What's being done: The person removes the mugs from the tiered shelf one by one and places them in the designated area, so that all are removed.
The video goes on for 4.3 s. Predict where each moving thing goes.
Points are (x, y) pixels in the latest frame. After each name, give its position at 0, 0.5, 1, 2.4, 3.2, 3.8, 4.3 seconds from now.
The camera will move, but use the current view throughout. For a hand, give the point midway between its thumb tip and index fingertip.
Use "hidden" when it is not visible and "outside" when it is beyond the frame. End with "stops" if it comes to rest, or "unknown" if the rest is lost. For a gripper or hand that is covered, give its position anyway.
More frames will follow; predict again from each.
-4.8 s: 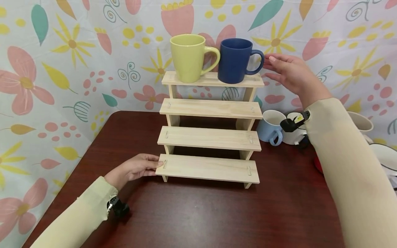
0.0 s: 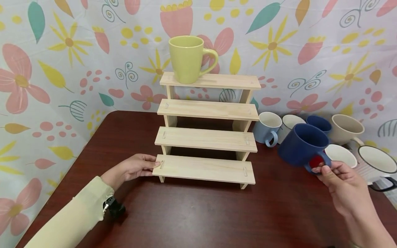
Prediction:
navy blue mug: (303, 145) (300, 152) (298, 157) (306, 159) (304, 157) (303, 157) (295, 157)

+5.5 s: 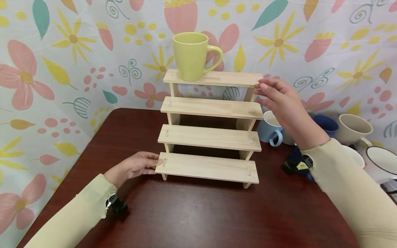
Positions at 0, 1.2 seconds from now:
right hand: (266, 84) (221, 52)

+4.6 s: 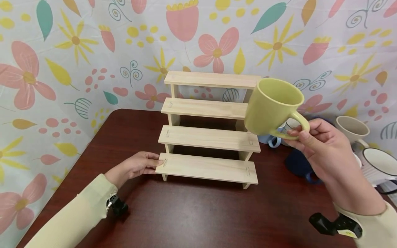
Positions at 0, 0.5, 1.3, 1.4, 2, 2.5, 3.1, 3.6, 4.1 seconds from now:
yellow-green mug: (272, 107) (287, 125) (288, 144) (287, 148) (281, 157) (280, 158) (279, 156) (281, 154) (281, 152)
right hand: (307, 131) (321, 152) (315, 168) (312, 170) (301, 175) (299, 176) (297, 176) stops

